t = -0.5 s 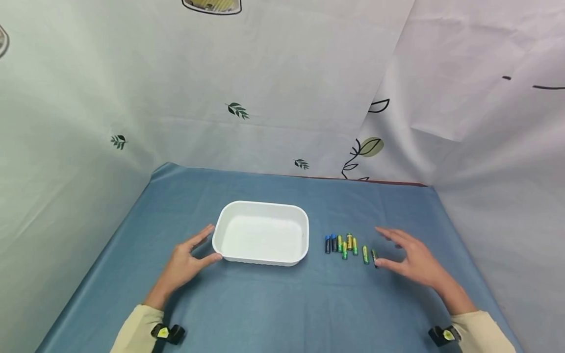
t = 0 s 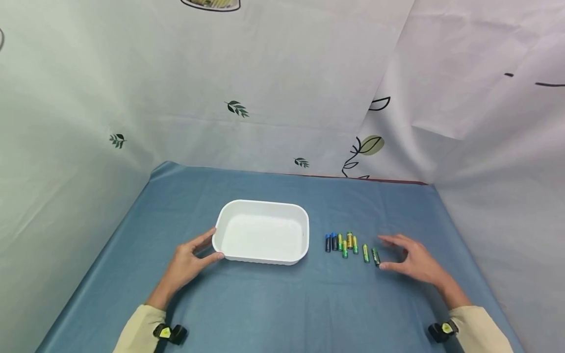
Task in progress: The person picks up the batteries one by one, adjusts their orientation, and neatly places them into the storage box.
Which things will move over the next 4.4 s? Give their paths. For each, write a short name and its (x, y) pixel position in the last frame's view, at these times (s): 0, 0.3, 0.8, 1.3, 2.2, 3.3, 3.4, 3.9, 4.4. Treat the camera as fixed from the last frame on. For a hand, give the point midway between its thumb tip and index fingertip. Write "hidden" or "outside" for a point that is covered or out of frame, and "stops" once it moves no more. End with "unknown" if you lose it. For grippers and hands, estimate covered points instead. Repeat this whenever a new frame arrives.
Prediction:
dark green and black battery: (376, 257) (376, 257) (376, 256) (377, 253) (349, 227) (278, 207) (273, 208) (246, 214) (237, 217)
right hand: (378, 254) (376, 257) (374, 261) (374, 258) (346, 232) (272, 212) (267, 213) (240, 219) (229, 222)

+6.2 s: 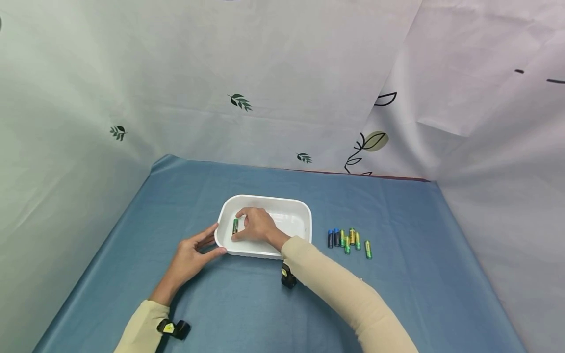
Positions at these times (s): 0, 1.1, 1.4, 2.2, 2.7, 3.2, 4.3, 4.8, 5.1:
yellow and green battery: (368, 249) (368, 249) (368, 249) (368, 249) (368, 249) (368, 249) (371, 239) (347, 215) (325, 205)
right hand: (228, 229) (298, 209) (331, 209) (380, 237) (373, 248) (367, 252) (368, 243) (343, 219) (321, 210)

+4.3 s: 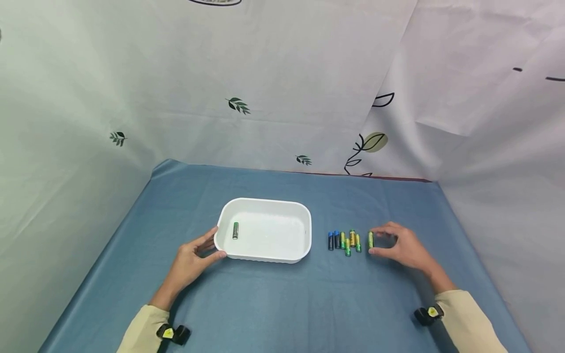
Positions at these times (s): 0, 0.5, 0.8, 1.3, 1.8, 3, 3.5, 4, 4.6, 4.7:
yellow and green battery: (371, 240) (346, 216) (324, 207) (290, 205) (260, 207) (239, 218) (239, 226) (240, 228) (264, 227) (264, 227)
right hand: (368, 245) (342, 221) (320, 212) (284, 208) (254, 211) (232, 223) (232, 230) (233, 232) (235, 227) (237, 224)

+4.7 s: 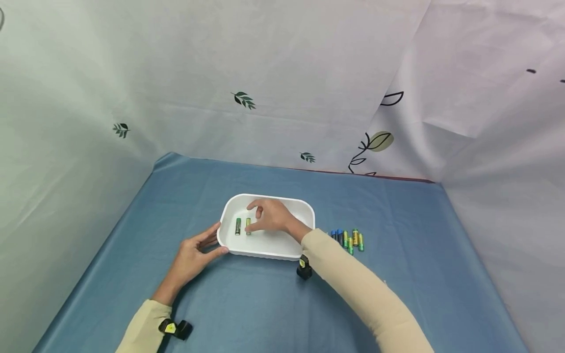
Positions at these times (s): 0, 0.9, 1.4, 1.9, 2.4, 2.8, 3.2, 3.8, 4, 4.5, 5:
yellow and green battery: (361, 242) (361, 242) (361, 242) (361, 242) (362, 240) (362, 241) (362, 241) (360, 231) (350, 223) (317, 205) (282, 204)
right hand: (241, 221) (332, 212) (365, 224) (361, 237) (358, 243) (358, 245) (359, 245) (357, 235) (346, 226) (311, 209) (274, 207)

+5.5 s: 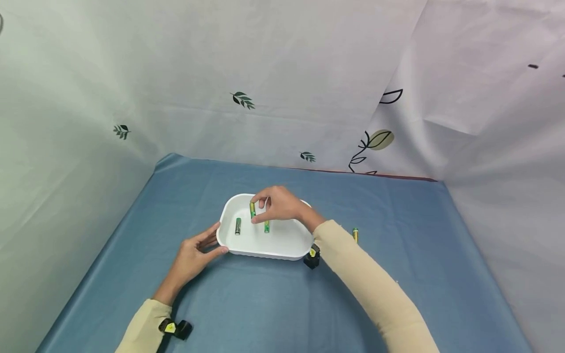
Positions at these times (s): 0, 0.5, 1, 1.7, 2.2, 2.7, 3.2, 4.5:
yellow and green battery: (252, 210) (244, 216) (243, 220) (241, 224) (261, 222) stops
right hand: (246, 214) (237, 221) (235, 224) (236, 229) (237, 222) (281, 207) (347, 213) (354, 239)

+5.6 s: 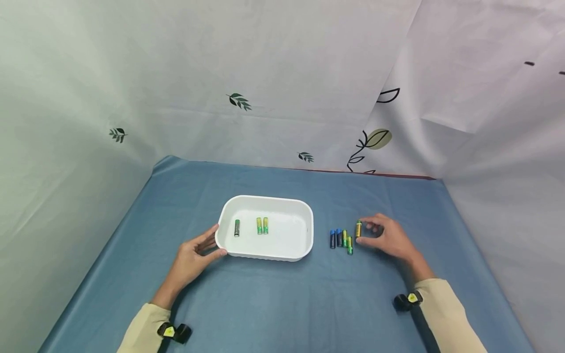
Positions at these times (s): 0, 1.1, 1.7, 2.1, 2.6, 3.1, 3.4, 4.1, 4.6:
gold battery with green tip: (358, 229) (309, 206) (273, 209) (260, 210) (249, 212) (242, 218) (242, 220) (243, 225) (242, 226)
right hand: (356, 233) (303, 209) (267, 211) (253, 212) (242, 215) (234, 220) (235, 223) stops

